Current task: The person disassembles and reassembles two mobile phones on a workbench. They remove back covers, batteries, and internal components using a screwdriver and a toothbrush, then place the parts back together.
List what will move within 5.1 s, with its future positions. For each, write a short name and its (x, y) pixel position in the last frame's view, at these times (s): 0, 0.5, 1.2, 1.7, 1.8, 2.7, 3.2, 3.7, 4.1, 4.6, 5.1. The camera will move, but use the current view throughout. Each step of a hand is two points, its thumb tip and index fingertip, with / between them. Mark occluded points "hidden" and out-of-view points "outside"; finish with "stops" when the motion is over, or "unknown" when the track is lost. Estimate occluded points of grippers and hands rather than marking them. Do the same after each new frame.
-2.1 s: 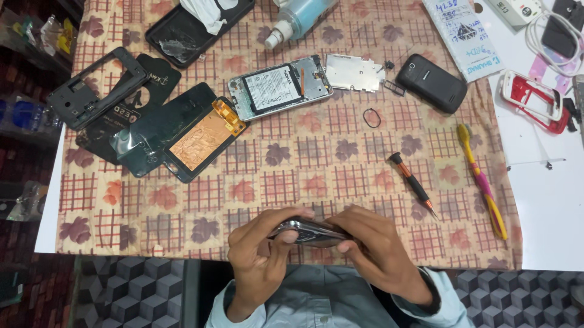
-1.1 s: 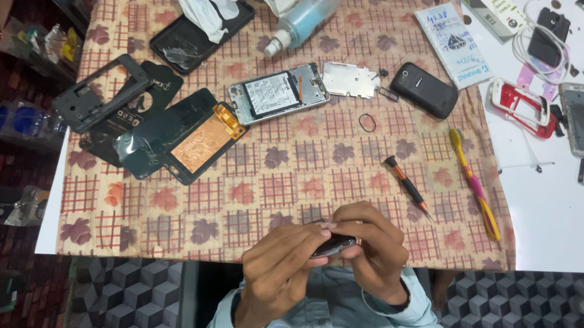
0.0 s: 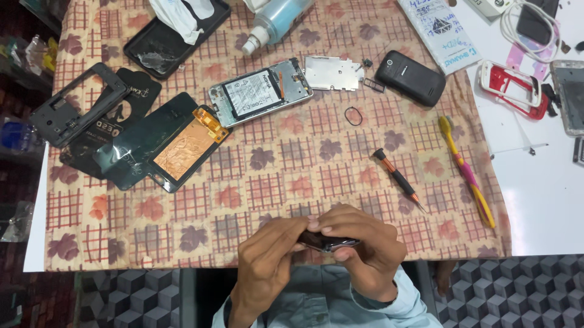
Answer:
glossy black keypad phone: (327, 241) (319, 239) (312, 246) (305, 246) (303, 247) (337, 216) (332, 229) (332, 229) (325, 228) (304, 225) (291, 222)
left hand: (291, 239)/(305, 216) (299, 242)/(310, 210) (295, 240)/(302, 212) (307, 273)/(300, 243) (305, 267)/(302, 246) (309, 229)/(304, 212) (304, 237)/(301, 219) (285, 233)/(286, 217) (302, 236)/(296, 216) (288, 226)/(278, 217) (278, 225)/(260, 201)
right hand: (337, 250)/(329, 228) (322, 248)/(324, 234) (340, 249)/(314, 231) (331, 264)/(310, 238) (328, 267)/(307, 240) (375, 212)/(371, 198) (358, 227)/(346, 213) (367, 232)/(355, 215) (349, 226)/(346, 214) (321, 234)/(318, 208) (318, 240)/(316, 211)

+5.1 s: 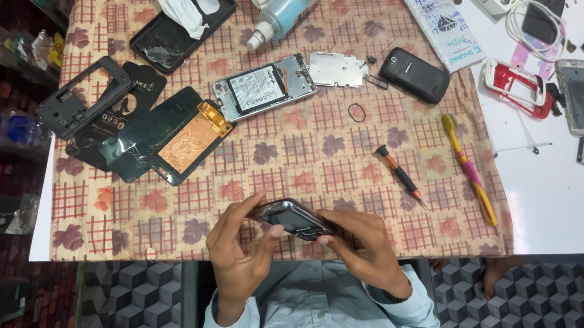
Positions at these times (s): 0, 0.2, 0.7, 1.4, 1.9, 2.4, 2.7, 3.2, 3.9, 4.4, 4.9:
glossy black keypad phone: (294, 220) (293, 222) (307, 232) (229, 182) (213, 178) (233, 178) (234, 175) (235, 170) (219, 157) stops
orange and black screwdriver: (400, 174) (400, 174) (400, 174) (400, 174) (400, 174) (400, 174) (400, 174) (400, 174) (400, 174) (386, 177) (407, 160)
left hand: (281, 222)/(264, 198) (289, 228)/(268, 201) (306, 256)/(302, 208) (239, 201)/(222, 159) (223, 178)/(215, 158) (245, 186)/(221, 164) (243, 181)/(216, 161) (245, 189)/(225, 158) (237, 185)/(218, 154) (240, 186)/(226, 158) (240, 189)/(226, 161)
right hand: (321, 239)/(319, 210) (320, 241)/(317, 212) (329, 228)/(324, 213) (371, 220)/(374, 203) (400, 198)/(409, 174) (410, 188)/(420, 168) (411, 187)/(420, 168) (414, 186)/(419, 164) (417, 153)/(425, 129) (385, 224)/(363, 194) (405, 170)/(402, 150)

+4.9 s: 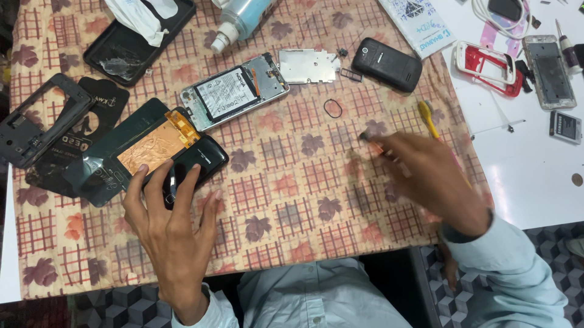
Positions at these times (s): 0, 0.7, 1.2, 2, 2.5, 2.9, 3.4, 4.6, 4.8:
matte black phone: (387, 65) (387, 65) (383, 73) (316, 217) (316, 218) (317, 219) (324, 217) stops
black phone back cover: (380, 61) (380, 61) (375, 70) (310, 219) (310, 219) (310, 221) (317, 219) stops
orange and black screwdriver: (383, 149) (445, 128) stops
left hand: (217, 200)/(198, 173) (215, 200)/(196, 173) (213, 201)/(195, 173) (307, 246)/(298, 199) (306, 248)/(298, 201) (307, 255)/(299, 204) (303, 252)/(294, 202) (304, 251)/(298, 206) (303, 243)/(298, 208)
right hand: (382, 160)/(377, 141) (405, 112)/(409, 82) (382, 98)/(386, 60) (331, 243)/(320, 208) (332, 240)/(315, 210) (350, 242)/(339, 202) (361, 240)/(348, 200) (353, 239)/(337, 206) (354, 231)/(342, 202)

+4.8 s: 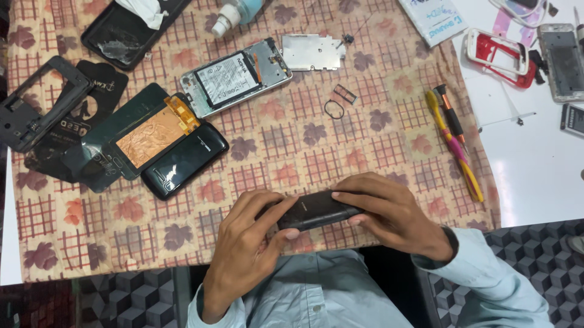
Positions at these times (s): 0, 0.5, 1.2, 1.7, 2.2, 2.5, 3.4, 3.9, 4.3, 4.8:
matte black phone: (318, 210) (318, 211) (320, 224) (312, 241) (312, 222) (292, 244) (238, 241) (206, 241) (225, 233) (224, 229)
black phone back cover: (310, 210) (311, 208) (312, 220) (301, 240) (303, 228) (299, 253) (245, 245) (222, 243) (239, 239) (299, 206)
left hand: (297, 232)/(292, 197) (291, 227)/(289, 198) (294, 244)/(290, 216) (314, 273)/(296, 212) (314, 242)/(298, 208) (254, 231)/(285, 203) (187, 242)/(220, 223) (125, 254)/(163, 242) (156, 228)/(189, 215) (158, 218)/(193, 211)
right hand: (348, 222)/(338, 193) (346, 214)/(337, 193) (351, 220)/(345, 207) (357, 242)/(353, 240) (354, 225)/(340, 194) (308, 217)/(314, 186) (244, 266)/(237, 238) (269, 248)/(265, 229) (250, 274)/(255, 224) (308, 240)/(318, 192)

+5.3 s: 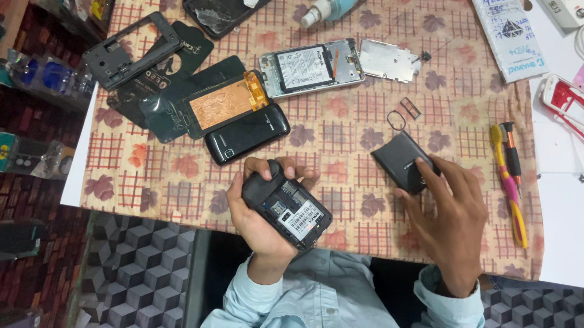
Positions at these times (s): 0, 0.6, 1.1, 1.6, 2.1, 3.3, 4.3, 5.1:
matte black phone: (287, 205) (291, 200) (318, 203) (336, 224) (347, 212) (347, 222) (341, 211) (345, 215)
black phone back cover: (404, 163) (403, 161) (403, 161) (403, 161) (403, 161) (403, 161) (399, 154) (441, 166)
left hand: (238, 172)/(267, 179) (241, 178)/(265, 176) (280, 203)/(298, 185) (303, 232)/(317, 210) (321, 213)/(322, 192) (314, 252)/(327, 204) (315, 241)/(323, 191) (316, 245)/(324, 201)
right hand: (400, 194)/(420, 162) (345, 238)/(363, 189) (345, 239)/(347, 209) (378, 228)/(373, 214) (383, 217)/(382, 201) (386, 234)/(385, 229) (408, 193)/(414, 157) (487, 168)/(493, 153)

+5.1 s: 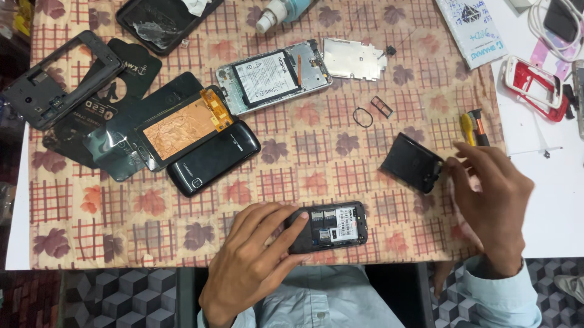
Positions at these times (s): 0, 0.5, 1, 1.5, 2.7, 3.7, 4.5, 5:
orange and black screwdriver: (481, 137) (481, 137) (481, 137) (481, 137) (543, 202) (416, 255) (413, 268) (406, 269)
yellow and pink toothbrush: (474, 150) (487, 171) (511, 173) (489, 176) (467, 186) stops
right hand: (454, 161)/(460, 147) (481, 159)/(487, 145) (499, 165)/(498, 159) (472, 168)/(479, 149) (495, 191)/(508, 187) (416, 257)/(438, 249) (392, 250)/(408, 243) (421, 276)/(388, 250)

